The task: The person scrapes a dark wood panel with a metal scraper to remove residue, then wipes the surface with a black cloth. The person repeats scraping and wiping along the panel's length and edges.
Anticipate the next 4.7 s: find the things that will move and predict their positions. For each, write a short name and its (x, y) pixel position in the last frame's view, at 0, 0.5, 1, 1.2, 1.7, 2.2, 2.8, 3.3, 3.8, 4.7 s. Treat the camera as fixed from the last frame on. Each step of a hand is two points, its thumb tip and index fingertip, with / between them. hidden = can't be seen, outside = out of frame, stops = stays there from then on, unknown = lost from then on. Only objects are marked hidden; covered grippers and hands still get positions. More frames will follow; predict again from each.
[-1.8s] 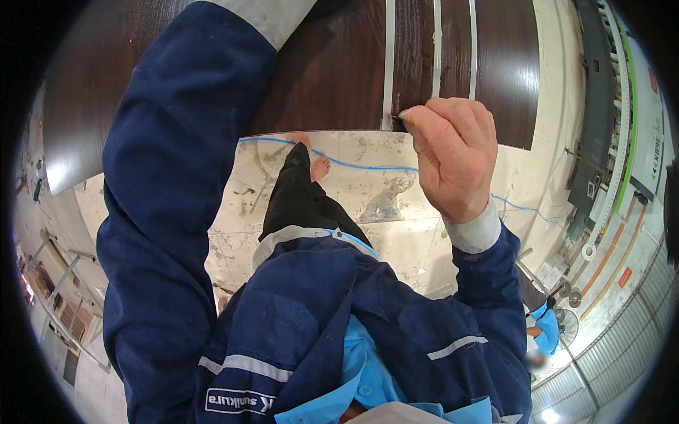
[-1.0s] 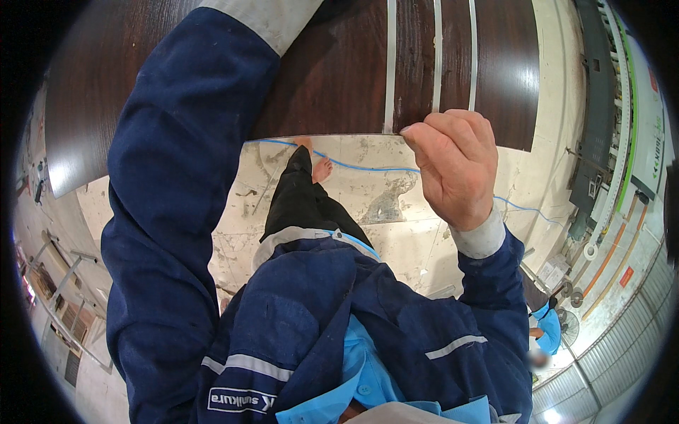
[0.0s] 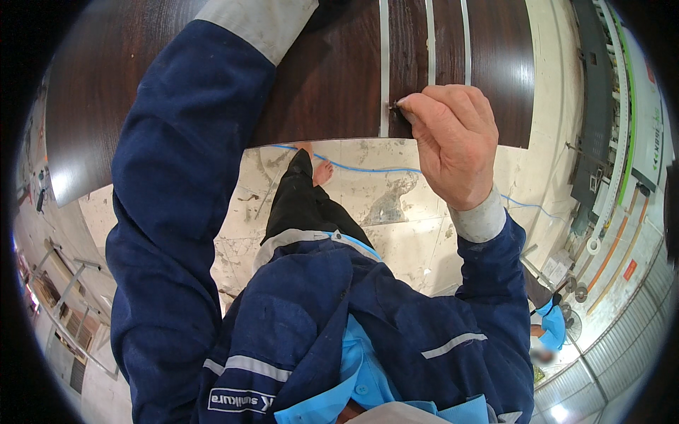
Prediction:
flat metal scraper blade: (400, 107) (406, 110) (404, 118) (399, 110) (401, 133) (440, 122) (449, 138) (474, 27) outside outside
black cloth: hidden hidden hidden hidden hidden hidden (308, 66) outside outside outside
left hand: outside outside outside outside outside outside outside (373, 51)/outside outside outside
right hand: (415, 117)/(407, 107) (419, 116)/(411, 106) (418, 119)/(410, 108) (416, 116)/(411, 108) (413, 136)/(407, 128) (448, 131)/(445, 118) (454, 117)/(452, 104) (482, 26)/(477, 18) outside outside

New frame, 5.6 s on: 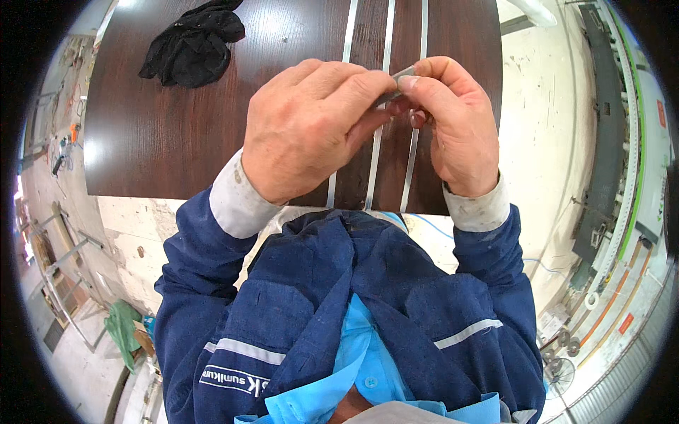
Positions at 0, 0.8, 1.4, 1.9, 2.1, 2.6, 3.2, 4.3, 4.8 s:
flat metal scraper blade: (395, 85) (357, 123) (362, 128) (361, 134) (362, 128) (362, 147) (361, 146) (353, 206) (350, 215)
left hand: (382, 115)/(397, 81) (346, 125)/(351, 114) (345, 130)/(354, 122) (342, 135)/(353, 127) (345, 132)/(355, 123) (342, 150)/(354, 142) (342, 147)/(354, 140) (328, 211)/(346, 201) (325, 222)/(340, 212)
right hand: (408, 69)/(399, 77) (453, 2)/(456, 11) (449, 1)/(451, 12) stops

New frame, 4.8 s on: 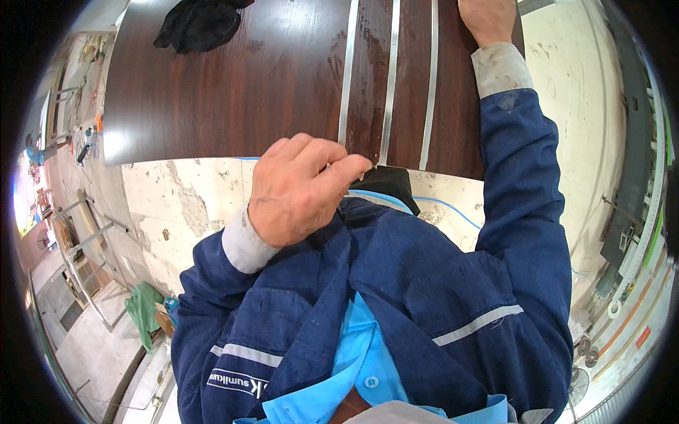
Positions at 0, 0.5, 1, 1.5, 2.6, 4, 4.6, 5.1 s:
flat metal scraper blade: (371, 167) (375, 161) (376, 162) (374, 163) (263, 141) (495, 27) stops
black cloth: (202, 23) (202, 23) (202, 23) (202, 23) (202, 23) (353, 139) (414, 147) (354, 138)
left hand: (344, 175)/(361, 163) (353, 164)/(367, 153) (352, 165)/(368, 156) (350, 169)/(368, 159) (260, 128)/(248, 111) (380, 172)/(392, 137) (286, 218)/(270, 149) outside
right hand: outside outside outside outside (413, 111)/(420, 71) (525, 62)/(527, 52) (430, 175)/(437, 155) (347, 142)/(354, 134)

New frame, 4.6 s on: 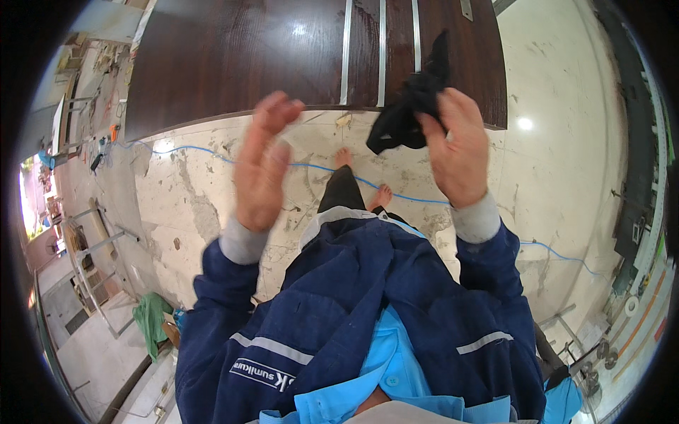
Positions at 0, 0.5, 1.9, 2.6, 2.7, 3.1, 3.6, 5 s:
black cloth: (411, 106) (344, 88) (392, 8) outside outside (391, 23) (384, 49) (387, 129)
left hand: (292, 143)/(282, 92) outside outside outside outside outside outside outside
right hand: (426, 122)/(430, 101) (348, 96)/(354, 88) outside outside outside (409, 1)/(415, 6) (389, 61)/(398, 50) (394, 136)/(414, 135)

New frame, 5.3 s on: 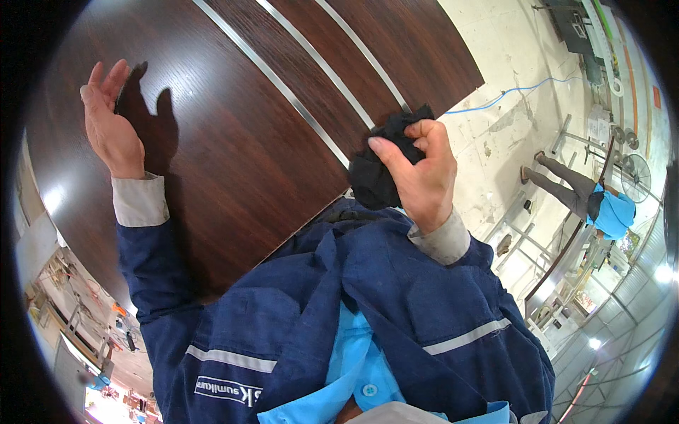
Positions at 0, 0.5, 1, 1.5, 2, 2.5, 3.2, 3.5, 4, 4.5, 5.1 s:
black cloth: (384, 161) (387, 150) (365, 104) (375, 108) (323, 48) (405, 144) (380, 163) (374, 164) (461, 100) (462, 91) outside
left hand: (84, 93)/(106, 63) (87, 97)/(109, 64) (86, 98)/(107, 67) (83, 102)/(105, 71) (88, 95)/(111, 66) (87, 89)/(109, 61) (86, 91)/(107, 62) (84, 91)/(104, 61) (90, 88)/(107, 61) (111, 75)/(113, 61) (125, 70)/(131, 69)
right hand: (379, 145)/(406, 139) (368, 120)/(392, 124) (356, 81)/(372, 76) (358, 83)/(374, 81) (306, 16)/(323, 16) (397, 129)/(409, 125) (379, 148)/(374, 148) (394, 127)/(383, 142) (469, 82)/(464, 82) (439, 93)/(447, 90) outside

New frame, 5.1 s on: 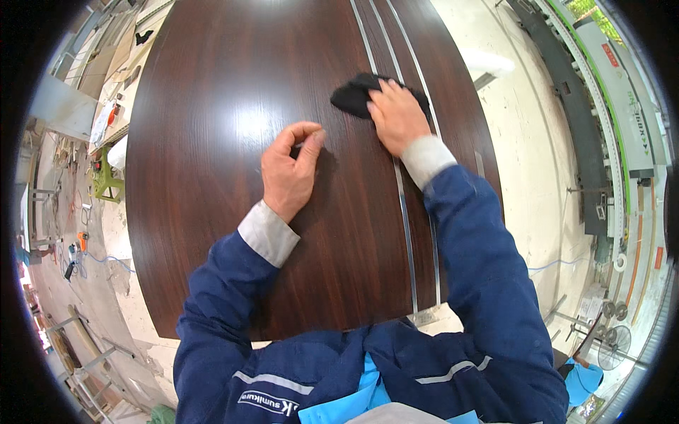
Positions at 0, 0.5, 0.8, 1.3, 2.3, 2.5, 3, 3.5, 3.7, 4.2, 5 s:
flat metal scraper blade: (480, 166) (480, 166) (480, 166) (480, 166) (480, 166) (480, 166) (480, 160) (488, 141) (499, 133) (430, 75) (374, 114)
black cloth: (373, 98) (362, 40) (385, 144) (424, 193) (402, 272) (413, 253) (431, 223) (431, 237) (413, 217) (445, 147) (371, 40)
left hand: (318, 134)/(317, 133) (320, 130)/(321, 130) (313, 125)/(312, 114) (311, 138)/(310, 136) (409, 277)/(409, 246) (424, 256)/(418, 224) (443, 222)/(435, 195) (439, 238)/(423, 217) (421, 221)/(406, 199) (462, 160)/(450, 130) (392, 34)/(369, 20)
right hand: (370, 110)/(373, 99) (360, 47)/(362, 40) (390, 156)/(390, 146) (416, 210)/(420, 193) (520, 263)/(517, 253) (505, 223)/(503, 198) (466, 167)/(460, 148) (481, 152)/(471, 156) (494, 144)/(483, 144) (438, 83)/(429, 83) outside

